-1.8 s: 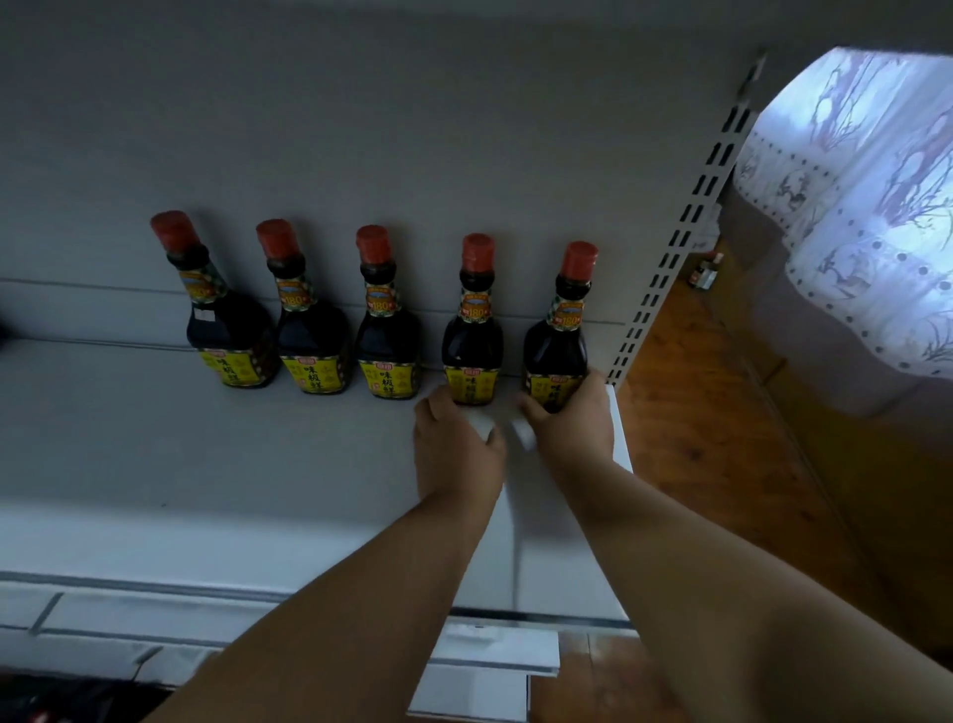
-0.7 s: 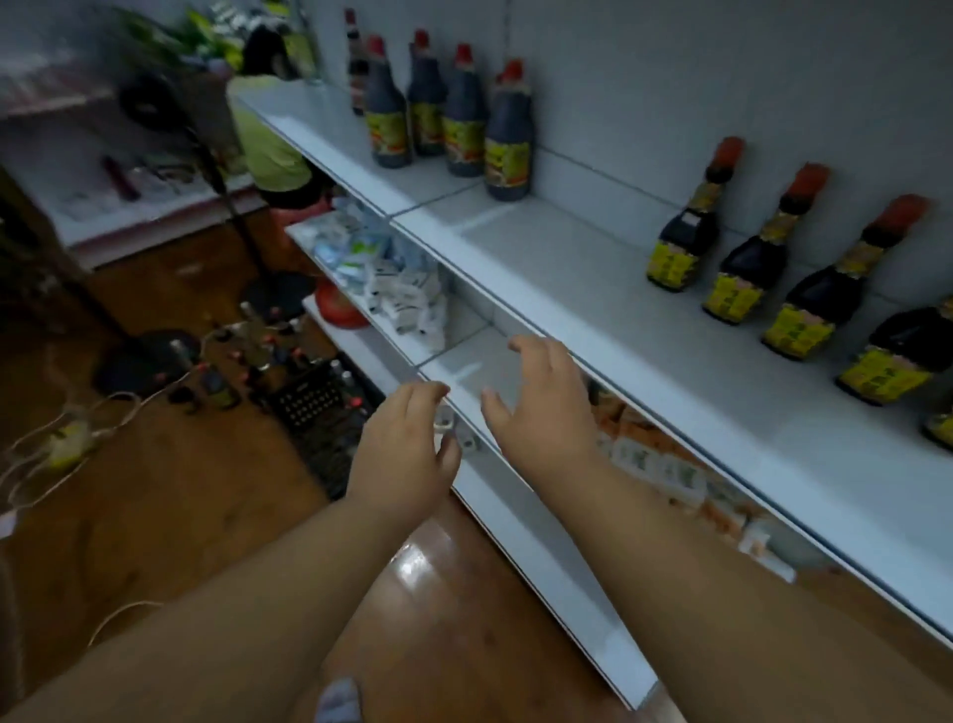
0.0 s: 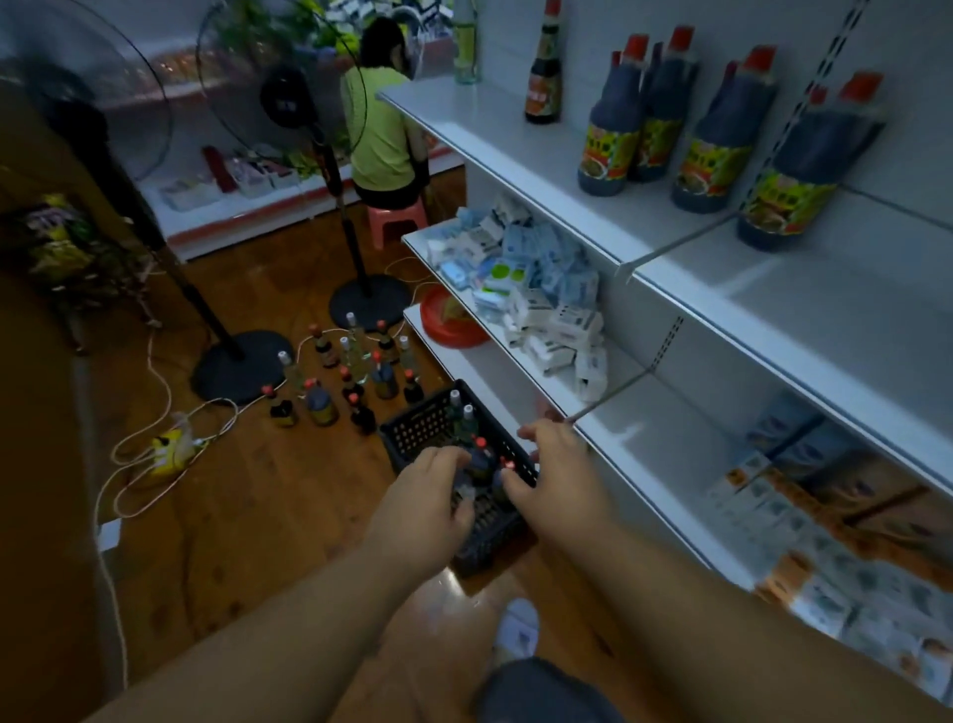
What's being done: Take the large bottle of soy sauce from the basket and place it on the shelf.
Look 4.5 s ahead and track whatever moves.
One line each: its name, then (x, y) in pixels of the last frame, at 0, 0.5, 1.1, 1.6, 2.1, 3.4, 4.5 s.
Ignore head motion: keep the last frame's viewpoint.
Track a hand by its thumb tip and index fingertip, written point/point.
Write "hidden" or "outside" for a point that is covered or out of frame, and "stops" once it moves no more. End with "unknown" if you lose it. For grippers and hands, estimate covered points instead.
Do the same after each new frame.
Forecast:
large soy sauce jug with red cap: (479, 462) (479, 462) (479, 462) (483, 460) (480, 453) (450, 175) (760, 271)
large soy sauce jug with sticker on cap: (505, 480) (505, 480) (505, 480) (507, 476) (495, 456) (428, 134) (911, 260)
left hand: (476, 492)/(475, 448) (428, 355)/(437, 332) (455, 413)/(464, 405) (485, 461)/(489, 461) (481, 436)/(479, 438) (406, 58)/(402, 72) (825, 146)/(838, 156)
right hand: (503, 468)/(515, 430) (460, 332)/(477, 324) (472, 435)/(499, 434) (496, 481)/(520, 479) (502, 452)/(499, 457) (482, 52)/(463, 88) outside

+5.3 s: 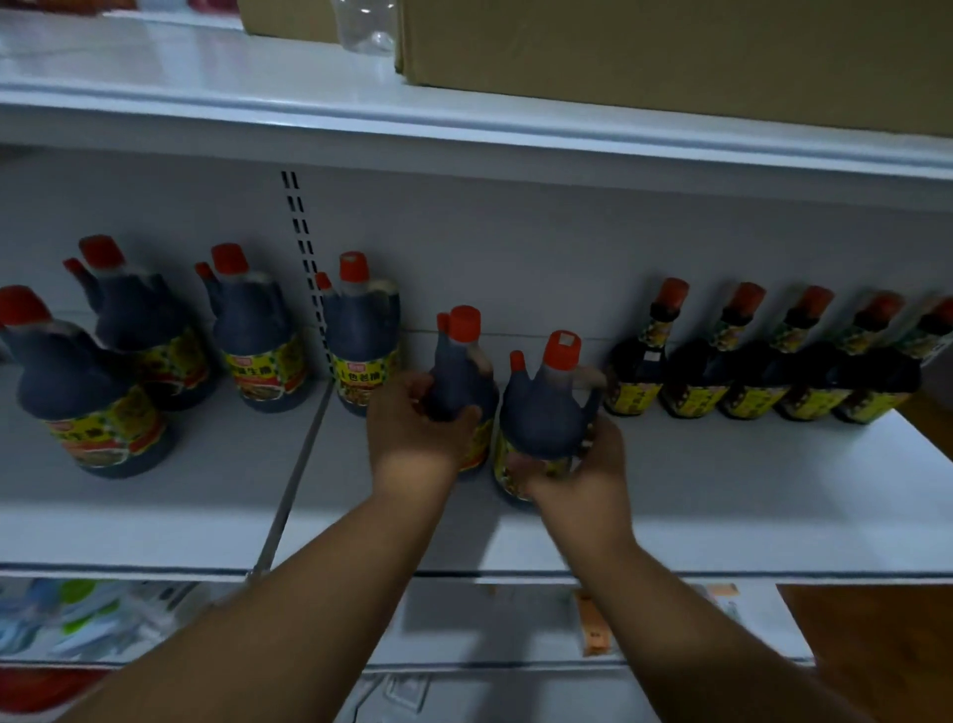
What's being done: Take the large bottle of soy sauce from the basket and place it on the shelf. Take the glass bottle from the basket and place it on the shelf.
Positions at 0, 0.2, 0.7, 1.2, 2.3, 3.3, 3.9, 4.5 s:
large soy sauce jug with red cap: (462, 391) (458, 393) (463, 350) (468, 354) (466, 345) (452, 352) stops
large soy sauce jug with sticker on cap: (543, 417) (544, 403) (565, 355) (562, 343) (564, 341) (575, 349) (603, 423) hidden
left hand: (477, 410)/(450, 392) (495, 433)/(455, 382) (510, 402)/(444, 358) (478, 408)/(428, 371) (461, 427)/(454, 389) (526, 437)/(519, 397) outside outside
right hand: (512, 451)/(561, 413) (500, 437)/(539, 401) (534, 402)/(587, 360) (540, 397)/(578, 386) (501, 400)/(493, 393) (565, 421)/(568, 404) (405, 704)/(397, 616) outside

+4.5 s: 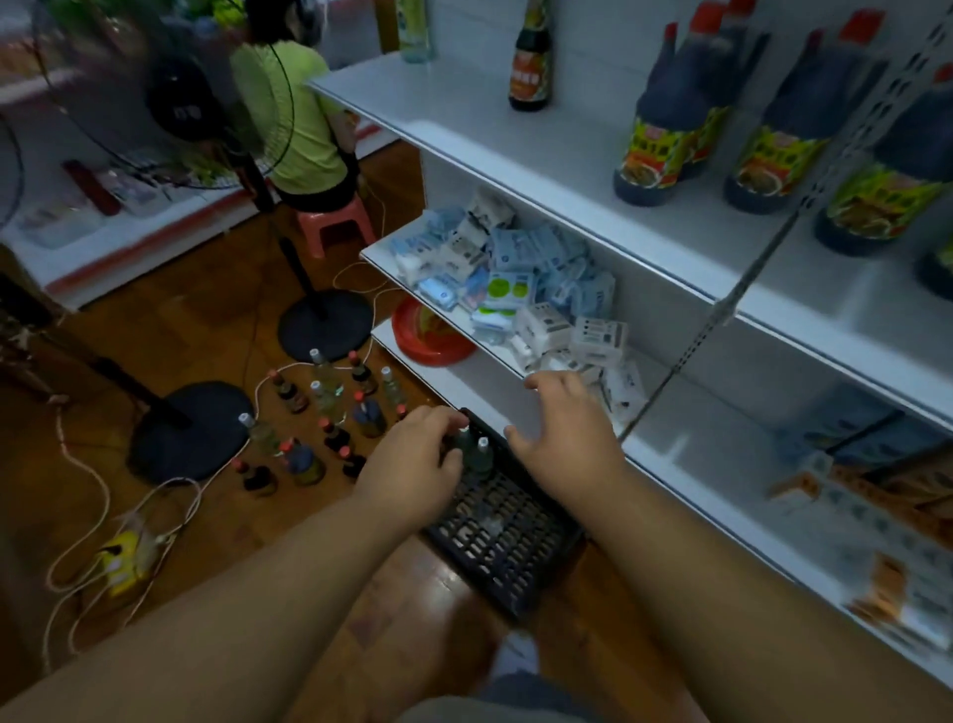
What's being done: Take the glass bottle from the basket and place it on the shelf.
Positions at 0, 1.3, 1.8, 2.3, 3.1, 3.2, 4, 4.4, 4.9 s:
clear glass bottle with white cap: (463, 437) (463, 437) (461, 438) (390, 348) (124, 123) (116, 112) (264, 32) (325, 5) outside
clear glass bottle with white cap: (481, 458) (481, 458) (479, 453) (445, 383) (235, 173) (228, 161) (344, 39) (397, 23) (419, 23)
left hand: (464, 443)/(471, 412) (446, 433)/(455, 419) (459, 434)/(465, 430) (405, 344)/(399, 342) (172, 19)/(176, 67) (162, 7)/(163, 56) outside outside outside
right hand: (507, 426)/(526, 381) (465, 449)/(488, 437) (479, 444)/(483, 443) (445, 360)/(453, 366) (223, 51)/(239, 81) (216, 36)/(233, 69) outside outside outside

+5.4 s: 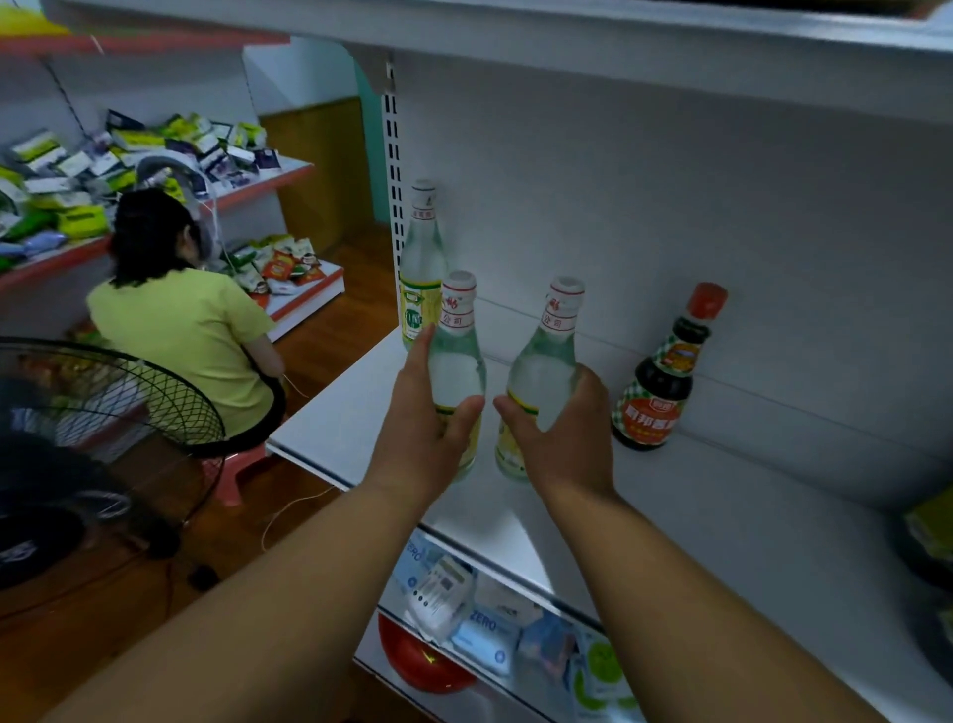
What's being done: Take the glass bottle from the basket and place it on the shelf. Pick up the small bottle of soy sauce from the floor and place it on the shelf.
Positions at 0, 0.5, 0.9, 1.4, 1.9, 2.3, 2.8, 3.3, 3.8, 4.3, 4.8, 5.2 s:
clear glass bottle with white cap: (456, 373) (460, 337) (473, 309) (486, 296) (502, 288) (503, 285) (502, 283) (500, 301) stops
clear glass bottle with white cap: (542, 380) (541, 342) (565, 315) (562, 313) (567, 312) (570, 310) (574, 308) (563, 328) stops
left hand: (483, 396)/(431, 324) (481, 374)/(423, 319) (485, 345)/(458, 320) (495, 366)/(457, 343) (500, 364)/(467, 333) (502, 361)/(469, 332) (500, 364)/(468, 336) (445, 474)/(434, 425) outside outside outside outside
right hand: (495, 398)/(556, 367) (501, 384)/(551, 364) (537, 357)/(581, 345) (525, 372)/(578, 363) (524, 380)/(569, 367) (523, 375)/(592, 356) (533, 379)/(587, 365) (504, 452)/(569, 414) outside outside outside outside

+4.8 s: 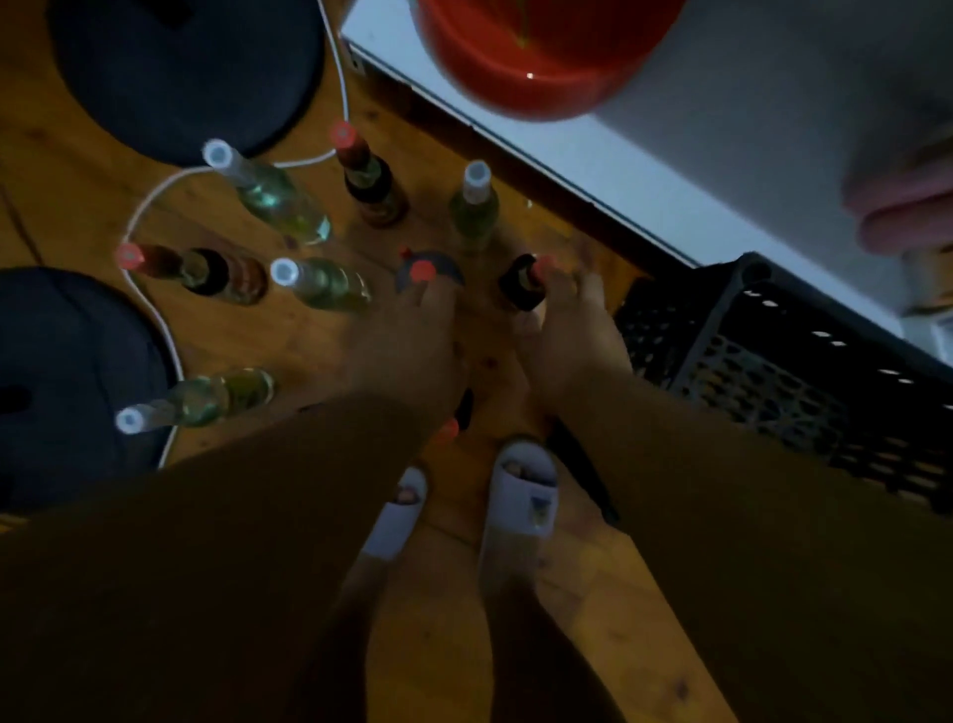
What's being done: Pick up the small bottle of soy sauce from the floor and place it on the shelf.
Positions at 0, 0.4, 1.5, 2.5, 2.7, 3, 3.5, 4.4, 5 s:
small soy sauce bottle with yellow label: (456, 417) (452, 437) hidden hidden hidden hidden hidden hidden hidden
small soy sauce bottle with yellow label: (526, 279) (509, 309) hidden hidden hidden hidden hidden hidden hidden
left hand: (456, 343)/(457, 297) (474, 364)/(458, 326) unknown
right hand: (525, 316)/(548, 253) (532, 300)/(533, 268) unknown

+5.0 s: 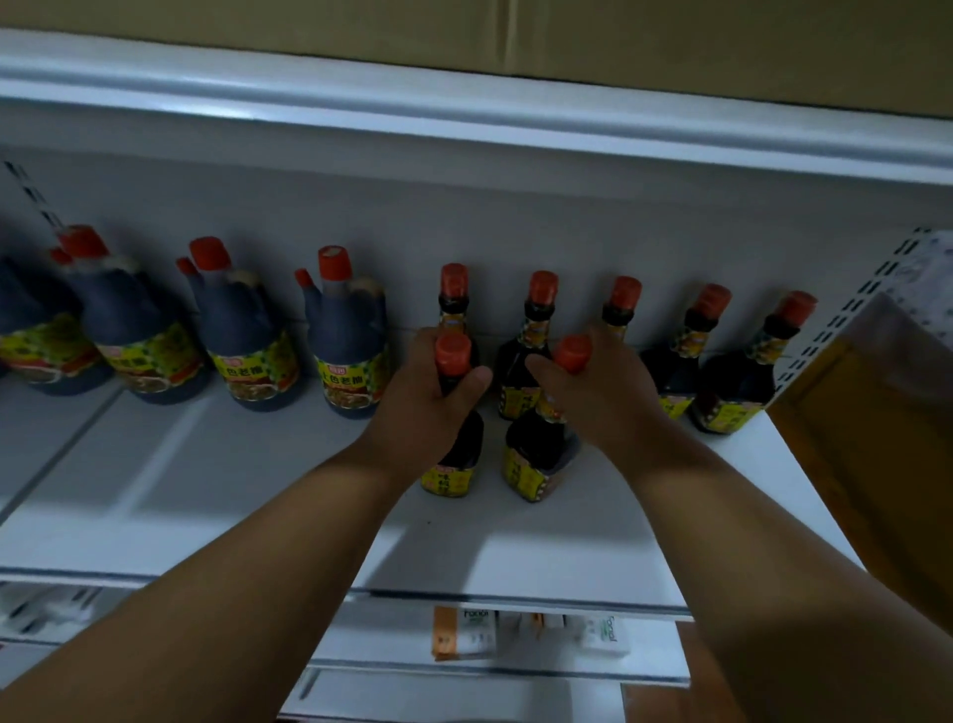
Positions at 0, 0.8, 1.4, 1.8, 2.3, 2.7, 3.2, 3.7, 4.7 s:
small soy sauce bottle with yellow label: (456, 435) (445, 423) (431, 419) (437, 415) (437, 415) (437, 415) (429, 420) (421, 447) hidden
small soy sauce bottle with yellow label: (541, 438) (538, 424) (538, 424) (538, 424) (536, 426) (540, 416) (540, 416) (540, 416) hidden
left hand: (485, 368)/(465, 353) (430, 473)/(417, 420) (411, 479)/(415, 424) (520, 514)/(508, 453) (528, 505)/(506, 441) (448, 484)/(460, 453) (416, 449)/(417, 394) (262, 614)/(246, 542) unknown
right hand: (528, 357)/(566, 358) (465, 484)/(481, 454) (450, 477)/(452, 451) (550, 428)/(584, 411) (532, 412)/(547, 408) (536, 456)/(549, 472) (453, 386)/(457, 371) (296, 540)/(307, 508) unknown

